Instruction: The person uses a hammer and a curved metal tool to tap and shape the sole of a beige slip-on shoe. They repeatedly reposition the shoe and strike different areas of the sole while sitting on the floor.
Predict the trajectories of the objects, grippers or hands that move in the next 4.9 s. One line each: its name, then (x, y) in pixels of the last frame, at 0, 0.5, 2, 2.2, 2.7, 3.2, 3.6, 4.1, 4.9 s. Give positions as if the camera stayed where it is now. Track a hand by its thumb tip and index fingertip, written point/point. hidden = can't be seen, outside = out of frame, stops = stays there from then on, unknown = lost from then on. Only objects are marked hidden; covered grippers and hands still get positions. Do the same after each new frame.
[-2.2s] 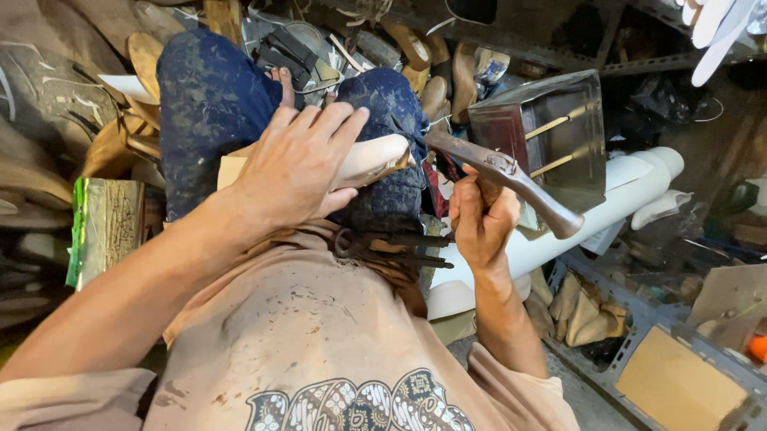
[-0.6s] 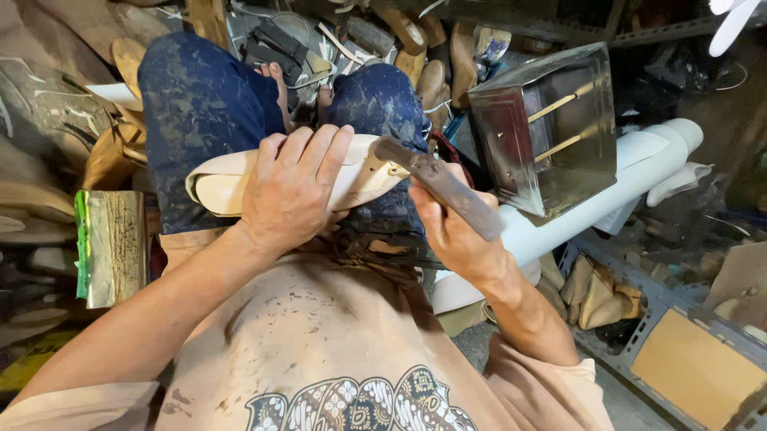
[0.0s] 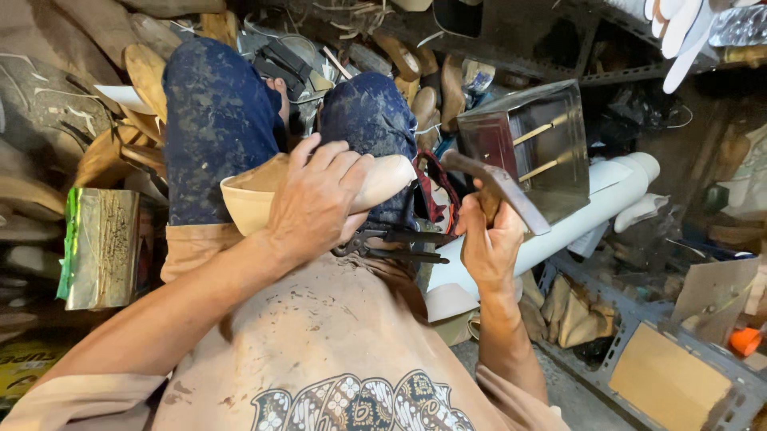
beige slip-on shoe on a wooden last: (318, 189) (307, 171) (329, 145) (332, 142) (328, 143) (331, 138) (335, 142) (331, 135) (326, 146)
cobbler's hammer with wooden handle: (491, 192) (501, 228) (521, 162) (489, 159) (482, 138) (502, 161) (492, 165) (504, 179) (548, 116)
left hand: (371, 205)/(373, 156) (399, 177)/(361, 155) (343, 176)/(325, 143) (344, 177)/(327, 143) (343, 177)/(324, 140) (346, 174)/(324, 136) (351, 176)/(328, 135) (350, 169)/(323, 128) (349, 237)/(333, 215)
right hand: (477, 198)/(475, 188) (467, 218)/(455, 229) (490, 173)/(480, 181) (463, 168)/(461, 162) (460, 149)/(456, 155) (481, 171)/(474, 173) (467, 171)/(463, 171) (482, 183)/(469, 192) (524, 116)/(535, 109)

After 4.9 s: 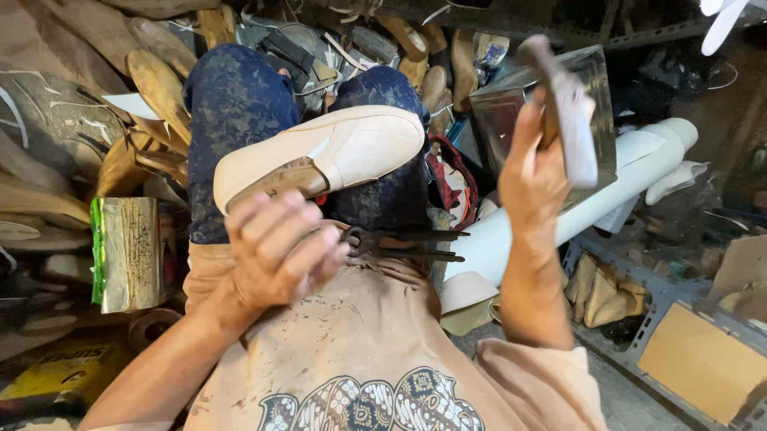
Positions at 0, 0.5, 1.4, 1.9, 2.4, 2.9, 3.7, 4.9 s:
beige slip-on shoe on a wooden last: (319, 156) (292, 176) (307, 176) (330, 184) (286, 145) (339, 134) (292, 128) (287, 153)
cobbler's hammer with wooden handle: (558, 110) outside outside stops
dark metal pincers: (399, 244) (399, 244) (402, 262) (445, 257) (440, 257) (423, 219) (394, 181) (377, 208)
left hand: (349, 248)/(330, 228) (275, 220)/(287, 155) (264, 143)/(334, 131) (352, 193)/(314, 96) (319, 147)/(285, 74) (362, 167)/(370, 59) (266, 132)/(292, 77) (260, 167)/(285, 106)
right hand: (533, 108)/(546, 98) outside (412, 241)/(424, 223) (488, 233)/(413, 234) (425, 247)/(393, 232) (411, 227)/(395, 206) (419, 200)/(421, 208) (402, 229)/(407, 228)

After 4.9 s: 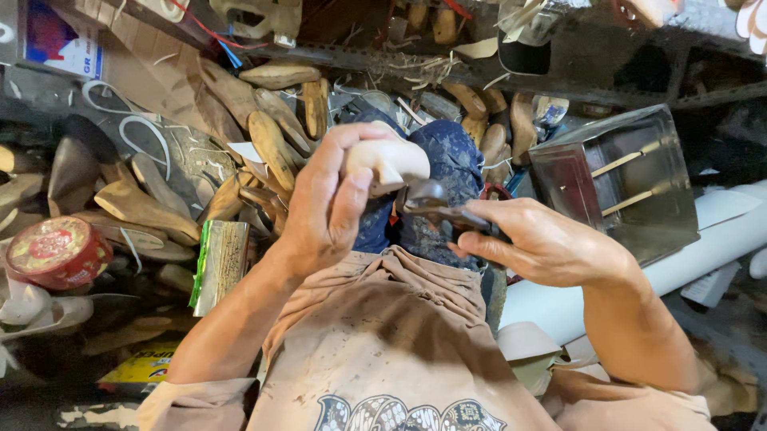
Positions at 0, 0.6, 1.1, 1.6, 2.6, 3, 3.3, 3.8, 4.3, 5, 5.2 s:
beige slip-on shoe on a wooden last: (383, 163) (416, 192) (431, 207) (417, 200) (416, 193) (414, 200) (416, 196) (413, 190) (416, 192) (415, 181) (419, 185)
dark metal pincers: (443, 210) (465, 243) (488, 269) (468, 269) (471, 259) (464, 271) (460, 249) (458, 257) (453, 263) (448, 248) (446, 265)
left hand: (364, 172)/(382, 137) (399, 232)/(427, 182) (433, 251)/(450, 207) (424, 240)/(437, 203) (416, 230)/(430, 193) (422, 237)/(436, 199) (414, 228)/(428, 190) (412, 232)/(427, 195) (420, 225)/(431, 189) (412, 213)/(425, 179) (424, 229)/(431, 194)
right hand: (461, 243)/(465, 246) (476, 276)/(457, 237) (532, 285)/(511, 243) (484, 281)/(483, 255) (492, 257)/(488, 233) (487, 285)/(480, 253) (479, 270)/(465, 230) (484, 253)/(479, 235) (473, 277)/(469, 242) (457, 243)/(455, 222) (464, 286)/(461, 247)

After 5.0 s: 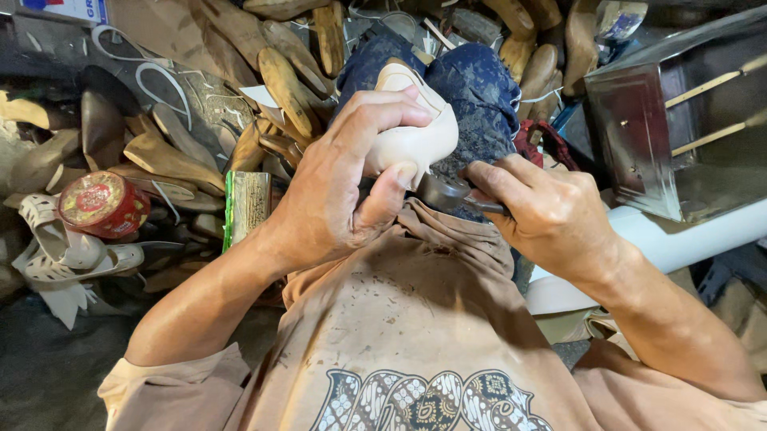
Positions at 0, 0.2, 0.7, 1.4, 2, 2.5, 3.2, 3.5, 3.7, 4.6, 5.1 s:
beige slip-on shoe on a wooden last: (410, 123) (414, 129) (401, 125) (400, 123) (380, 119) (432, 165) (423, 142) (423, 144) (419, 144) (420, 147) (407, 158)
cobbler's hammer with wooden handle: hidden hidden hidden hidden hidden hidden (525, 89) (527, 66) (530, 63) (513, 107) (556, 129)
dark metal pincers: (465, 199) (464, 217) (443, 183) (418, 191) (482, 245) stops
left hand: (405, 165)/(424, 118) (421, 185)/(431, 139) (393, 160)/(400, 108) (382, 157)/(383, 104) (394, 153)/(361, 64) (441, 154)/(437, 94) (432, 142)/(428, 84) (431, 147)/(429, 92) (426, 147)/(421, 81) (429, 147)/(423, 82) (414, 154)/(400, 78)
right hand: (475, 194)/(473, 168) (484, 242)/(480, 197) (448, 200)/(452, 172) (420, 214)/(424, 182) (488, 253)/(489, 206) outside (490, 120)/(489, 123) (495, 96)/(508, 113) (499, 92)/(494, 108) (491, 124)/(498, 138) (530, 142)/(517, 152)

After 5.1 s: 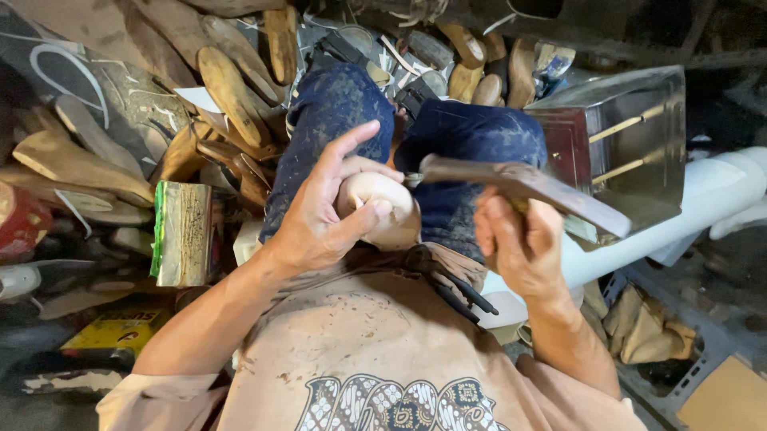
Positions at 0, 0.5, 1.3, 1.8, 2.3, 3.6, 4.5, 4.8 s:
beige slip-on shoe on a wooden last: (380, 210) (389, 195) (389, 197) (382, 193) (402, 193) (425, 186) stops
cobbler's hammer with wooden handle: (518, 189) (494, 247) (488, 269) (448, 234) (562, 181) (564, 234) (560, 193) (572, 199)
left hand: (388, 207)/(374, 127) (388, 189)/(363, 124) (385, 187)/(359, 131) (378, 182)/(353, 125) (430, 152)/(450, 113) (451, 85)/(482, 134) (466, 142)/(487, 136) (454, 160)/(482, 125)
right hand: (495, 199)/(482, 205) (464, 249)/(441, 233) (444, 248)/(424, 261) (413, 224)/(418, 217) (534, 204)/(522, 188) (504, 206)/(512, 209) (520, 213)/(515, 237) (555, 200)/(542, 181)

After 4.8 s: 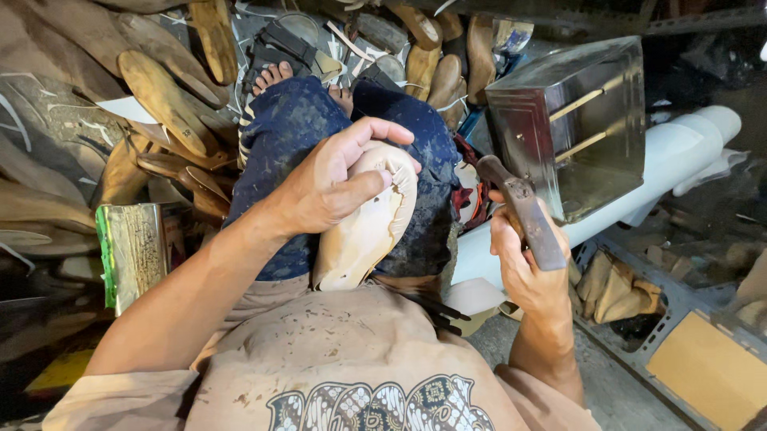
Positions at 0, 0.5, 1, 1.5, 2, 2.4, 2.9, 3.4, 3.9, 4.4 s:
beige slip-on shoe on a wooden last: (366, 218) (365, 204) (354, 206) (348, 203) (360, 216) (350, 274) (349, 339) (352, 332) (334, 308) (335, 336)
cobbler's hammer with wooden handle: (521, 213) (496, 238) (515, 269) (512, 262) (489, 251) (513, 258) (527, 413) (507, 365) (503, 316) (510, 255)
left hand: (392, 188)/(421, 144) (396, 178)/(383, 120) (384, 182)/(375, 111) (374, 184)/(361, 100) (376, 193)/(377, 103) (364, 296)/(368, 186) (371, 358)/(361, 265) (373, 351)/(363, 258) (347, 331)/(333, 236) (413, 380)/(417, 346)
right hand: (503, 217)/(492, 193) (473, 242)/(460, 233) (470, 259)/(453, 259) (458, 245)/(446, 246) (450, 248)/(439, 243) (478, 261)/(477, 255) (482, 418)/(471, 382) (461, 379)/(453, 345) (463, 321)/(449, 323) (505, 260)/(488, 252)

